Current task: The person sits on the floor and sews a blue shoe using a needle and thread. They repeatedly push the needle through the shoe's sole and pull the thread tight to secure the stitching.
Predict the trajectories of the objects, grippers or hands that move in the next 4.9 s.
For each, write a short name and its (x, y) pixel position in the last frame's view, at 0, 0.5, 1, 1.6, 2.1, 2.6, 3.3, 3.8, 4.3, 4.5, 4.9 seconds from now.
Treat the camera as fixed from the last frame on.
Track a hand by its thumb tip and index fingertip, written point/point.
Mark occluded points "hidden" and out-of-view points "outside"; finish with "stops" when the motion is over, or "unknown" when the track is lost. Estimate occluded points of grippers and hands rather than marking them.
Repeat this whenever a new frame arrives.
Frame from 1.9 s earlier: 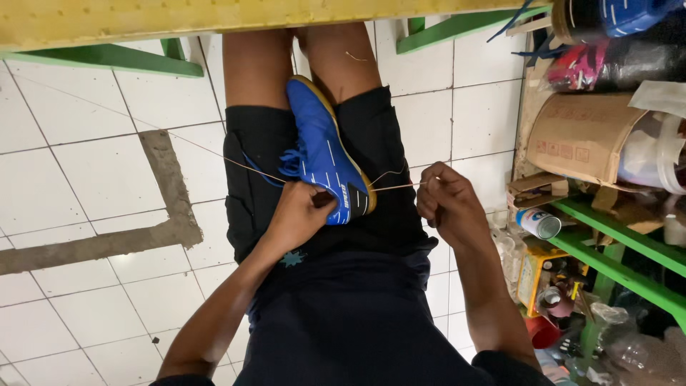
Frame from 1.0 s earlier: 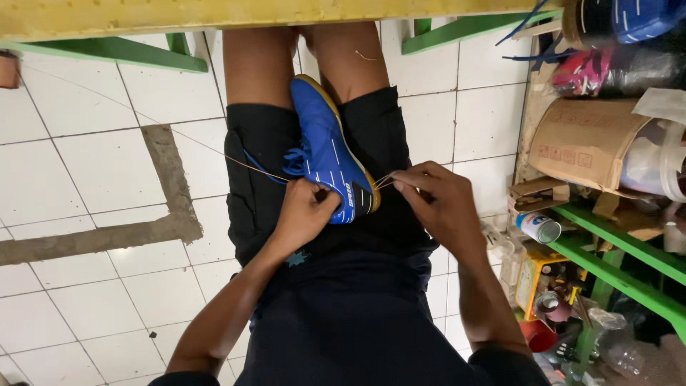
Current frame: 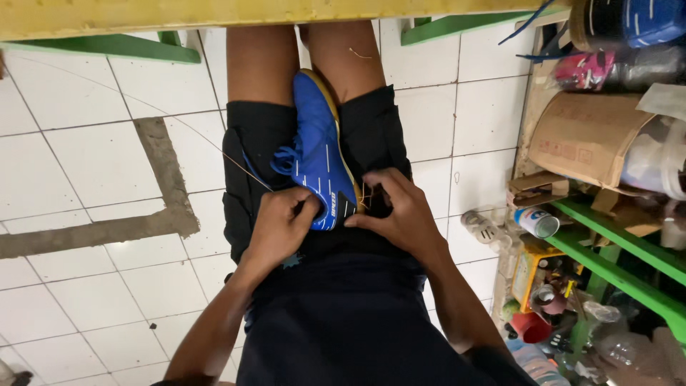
sewing awl needle: hidden hidden hidden hidden (377, 208) (370, 208) (359, 203) (378, 200) (373, 202) (374, 197) (430, 188)
left hand: (312, 198)/(315, 218) (283, 193)/(299, 212) (338, 202)/(350, 195) (335, 203)/(343, 214) (356, 215)/(342, 226) (355, 212)/(344, 223) (347, 215)/(340, 221) (327, 221)/(330, 227) (349, 209)/(355, 211) (340, 210)/(350, 213) (340, 214)/(349, 215)
right hand: (344, 224)/(363, 177) (350, 217)/(373, 230) (357, 215)/(372, 205) (364, 223)/(374, 197) (383, 217)/(375, 208) (377, 216)/(366, 208) (363, 202)/(368, 207) (389, 202)/(383, 199) (378, 204)/(381, 206) (378, 202)/(380, 206) (441, 193)/(434, 196)

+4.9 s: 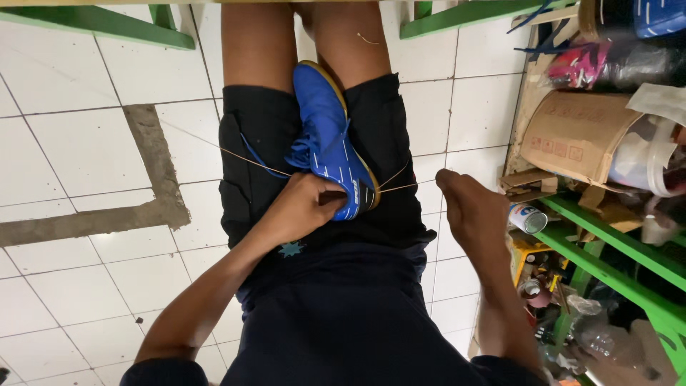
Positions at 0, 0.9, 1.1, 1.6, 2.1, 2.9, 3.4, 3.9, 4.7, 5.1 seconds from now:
sewing awl needle: (434, 179) (396, 176) (394, 191) hidden hidden hidden hidden (388, 201) (384, 196) (387, 189)
long tan thread: (266, 167) (262, 166) (260, 166) (258, 166) (266, 198) (273, 163) (273, 164) (273, 169) (276, 171) (262, 162)
left hand: (344, 203)/(353, 204) (335, 187)/(332, 199) (334, 183)/(332, 196) (333, 186)/(328, 202) (199, 203)/(208, 222) (337, 190)/(351, 198) (334, 197)/(349, 207) (331, 191)/(351, 204) (335, 189)/(349, 202) (340, 187)/(351, 192)
right hand: (445, 183)/(438, 187) (400, 181)/(395, 170) (411, 203)/(401, 212) (498, 195)/(500, 177) (350, 209)/(390, 212) (360, 204)/(380, 201) (367, 209)/(382, 194) (393, 210)/(386, 199) (381, 198)/(380, 202) (386, 196)/(388, 198)

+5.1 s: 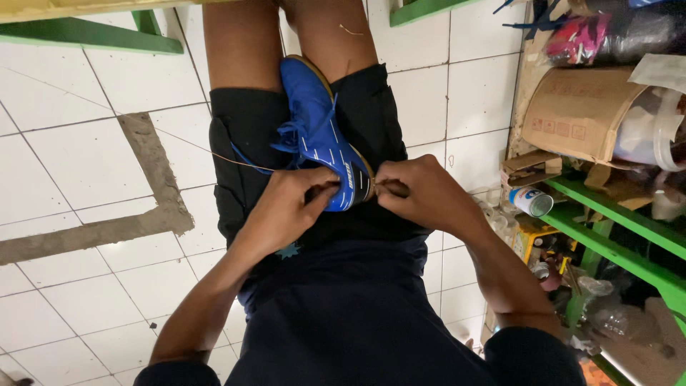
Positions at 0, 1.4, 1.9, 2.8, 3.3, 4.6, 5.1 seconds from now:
sewing awl needle: (379, 184) (437, 169) (411, 189) hidden hidden hidden hidden
long tan thread: (249, 165) (262, 164) (265, 164) (263, 159) (258, 158) (276, 153) (276, 154)
left hand: (331, 186)/(343, 190) (349, 189)/(359, 194) (335, 171)/(336, 191) (331, 159)/(335, 178) (323, 173)/(329, 197) (351, 171)/(355, 187) (346, 177)/(348, 195)
right hand: (379, 192)/(382, 194) (450, 175)/(443, 175) (421, 184)/(417, 199) (484, 212)/(490, 201) (365, 190)/(391, 171) (379, 183)/(396, 183) (387, 187)/(397, 170)

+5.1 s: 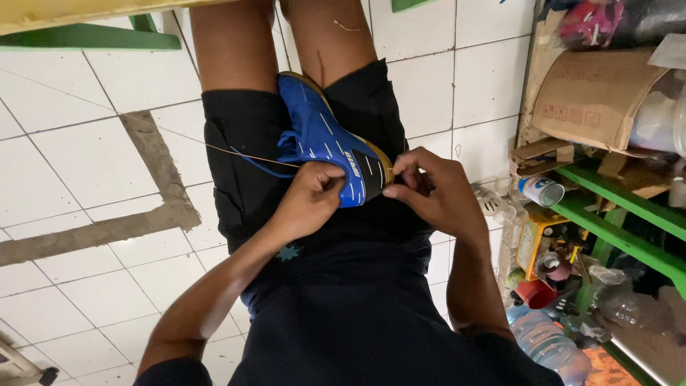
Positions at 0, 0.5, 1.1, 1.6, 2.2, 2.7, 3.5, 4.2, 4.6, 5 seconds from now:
blue sports shoe with tan sole: (331, 143) (332, 145) (330, 143) (323, 140) (328, 139) (330, 137) (333, 138) (337, 142) (344, 156) (331, 143)
sewing awl needle: hidden (401, 189) (397, 184) (385, 173) (393, 155) (397, 163) (417, 189) (449, 191) hidden hidden
long tan thread: (270, 161) (269, 164) (269, 164) (265, 162) (253, 160) (272, 154) (270, 156) (271, 159) (271, 162) (262, 147)
left hand: (343, 180)/(346, 199) (343, 181)/(355, 200) (346, 181)/(358, 200) (347, 180)/(359, 194) (355, 177)/(359, 185) (360, 176)/(366, 188) (345, 174)/(353, 190) (349, 171)/(353, 190) (350, 176)/(353, 203) (323, 159)/(327, 179)
right hand: (385, 191)/(395, 173) (399, 197)/(398, 183) (405, 187)/(391, 185) (387, 179)/(393, 184) (423, 176)/(417, 183) (405, 172)/(407, 179) (434, 185)/(427, 195) (464, 191)/(450, 187) (429, 156)/(424, 141) (444, 190)/(448, 182)

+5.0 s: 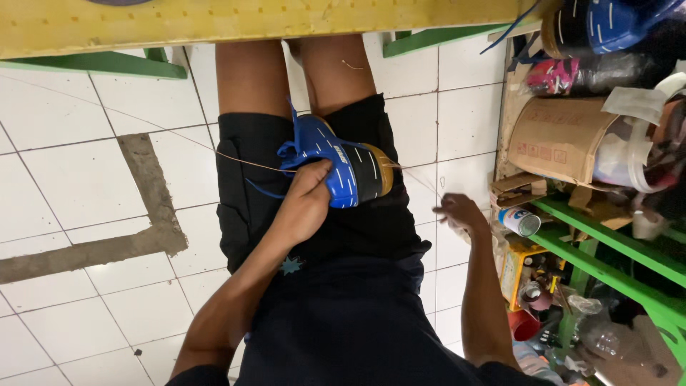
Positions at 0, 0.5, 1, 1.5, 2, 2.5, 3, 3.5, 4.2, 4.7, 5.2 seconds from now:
sewing awl needle: hidden hidden hidden hidden hidden hidden (399, 196) (401, 195) (405, 187) (399, 188) (402, 171)
long tan thread: (268, 167) (268, 172) (295, 196) (278, 175) (281, 172) (276, 174) (274, 176) (278, 178) (254, 175) (267, 170) (273, 166)
left hand: (330, 177)/(333, 195) (331, 185)/(336, 204) (225, 190)/(229, 200) (356, 204)/(358, 210) (358, 197)/(355, 208) (351, 194)/(345, 211) (349, 198)/(344, 214) (354, 201)/(352, 214) (331, 197)/(336, 194) (353, 184)/(348, 203) (356, 192)/(354, 209)
right hand: (434, 214)/(437, 207) (366, 203)/(390, 133) (377, 186)/(414, 212) (386, 204)/(400, 197) (389, 199)/(399, 196) (481, 164)/(485, 135) (404, 201)/(398, 196) (407, 201)/(400, 196) (409, 193)/(412, 191) (404, 193)/(405, 196) (421, 188)/(416, 188)

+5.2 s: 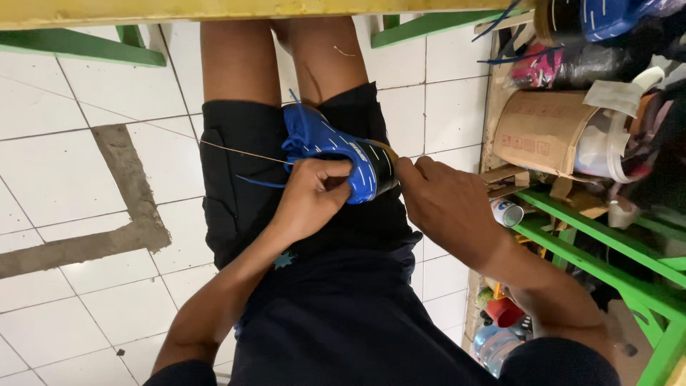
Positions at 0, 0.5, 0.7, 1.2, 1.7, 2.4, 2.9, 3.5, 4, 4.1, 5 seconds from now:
blue sports shoe with tan sole: (340, 154) (344, 153) (336, 151) (336, 156) (335, 155) (331, 156) (325, 157) (325, 154) (325, 154) (325, 153) (330, 152)
sewing awl needle: (396, 161) (460, 160) (418, 187) (410, 174) (410, 184) hidden hidden hidden hidden hidden hidden
long tan thread: (263, 157) (263, 157) (266, 154) (263, 155) (261, 152) (257, 154) (252, 154) (241, 162) (241, 153) (240, 153) (255, 156)
left hand: (348, 183)/(347, 200) (355, 182)/(347, 199) (333, 178)/(335, 192) (326, 174)/(326, 193) (321, 168)/(322, 191) (317, 177)/(313, 192) (308, 176)/(309, 203) (310, 169)/(309, 188) (320, 180)/(322, 190) (317, 181)/(317, 192) (332, 182)/(329, 191)
right hand: (415, 178)/(410, 179) (472, 153)/(469, 167) (434, 181)/(425, 191) (432, 156)/(422, 173) (417, 206)/(407, 187) (514, 152)/(519, 137) (350, 200)/(374, 175) (347, 192)/(363, 194) (355, 193)/(379, 189) (355, 192)/(381, 191) (357, 185)/(384, 187)

